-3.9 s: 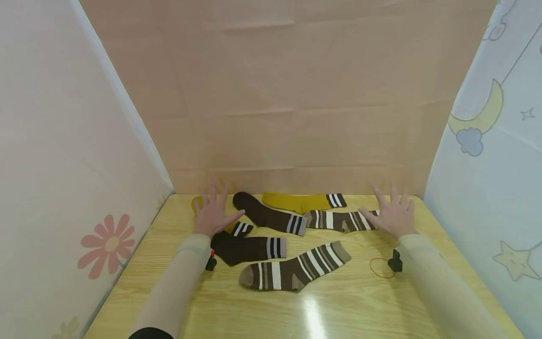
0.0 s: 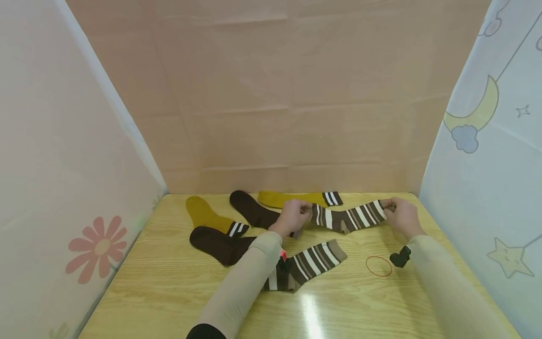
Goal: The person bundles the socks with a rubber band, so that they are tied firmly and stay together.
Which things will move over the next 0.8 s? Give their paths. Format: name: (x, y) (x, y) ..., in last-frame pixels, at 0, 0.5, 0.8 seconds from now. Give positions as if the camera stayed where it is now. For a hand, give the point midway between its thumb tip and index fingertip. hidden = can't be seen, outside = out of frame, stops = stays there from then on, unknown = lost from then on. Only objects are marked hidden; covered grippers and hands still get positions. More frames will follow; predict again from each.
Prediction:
left hand: (316, 212) (312, 211) (304, 212)
right hand: (392, 211) (389, 200) (385, 197)

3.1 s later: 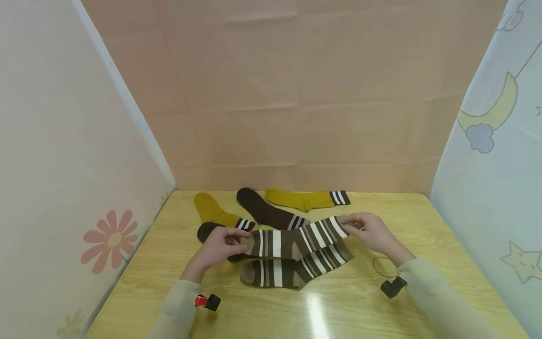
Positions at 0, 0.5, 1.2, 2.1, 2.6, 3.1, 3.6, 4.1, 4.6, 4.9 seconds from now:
brown and white striped sock: (296, 243) (297, 259) (296, 269) (295, 263) stops
left hand: (251, 246) (251, 267) (251, 281) (249, 270) (252, 259) (253, 256) (252, 255) (252, 254) (234, 247) (221, 242)
right hand: (348, 228) (348, 239) (347, 254) (347, 254) (350, 255) (351, 256) (351, 259) (349, 253) (334, 242) (320, 240)

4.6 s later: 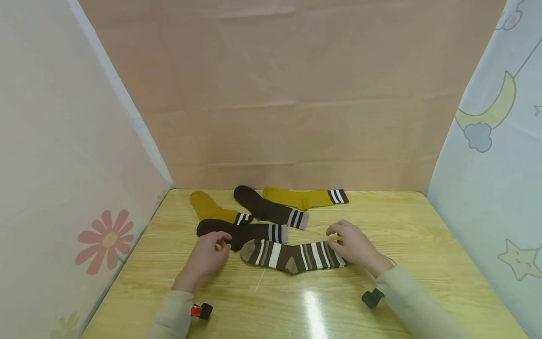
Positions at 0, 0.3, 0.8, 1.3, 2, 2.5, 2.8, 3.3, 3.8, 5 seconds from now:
left hand: (232, 246) (219, 242) (204, 229) (205, 232) (205, 232) (205, 235) (206, 235) (205, 235) (203, 235) (210, 223)
right hand: (333, 241) (318, 239) (302, 236) (289, 235) (283, 234) (283, 234) (283, 233) (284, 233) (285, 235) (298, 220)

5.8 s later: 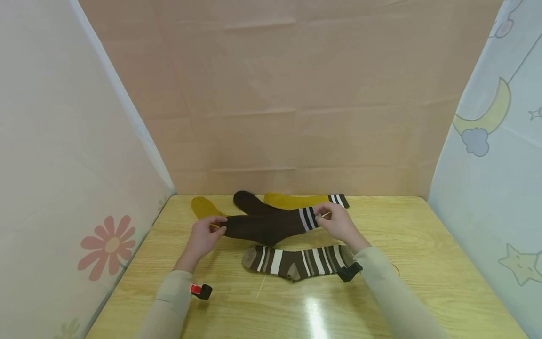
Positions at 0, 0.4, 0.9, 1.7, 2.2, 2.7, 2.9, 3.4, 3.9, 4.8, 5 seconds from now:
dark brown sock with gray cuff stripes: (268, 228) (276, 231) (284, 235) (294, 248) (297, 255) (298, 259) stops
left hand: (229, 227) (235, 231) (243, 234) (252, 243) (255, 248) (257, 253) (257, 254) (257, 255) (256, 257) stops
right hand: (320, 218) (328, 222) (338, 226) (349, 236) (351, 245) (352, 252) (352, 254) (351, 258) stops

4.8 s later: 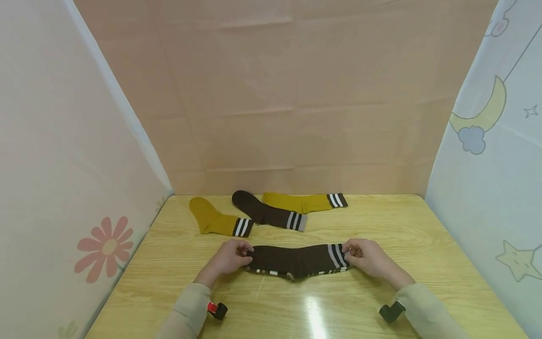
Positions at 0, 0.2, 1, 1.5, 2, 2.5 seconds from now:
left hand: (255, 260) (255, 260) (254, 249) (252, 235) (247, 219) (243, 210)
right hand: (350, 259) (349, 257) (329, 239) (317, 233) (313, 230) (307, 226)

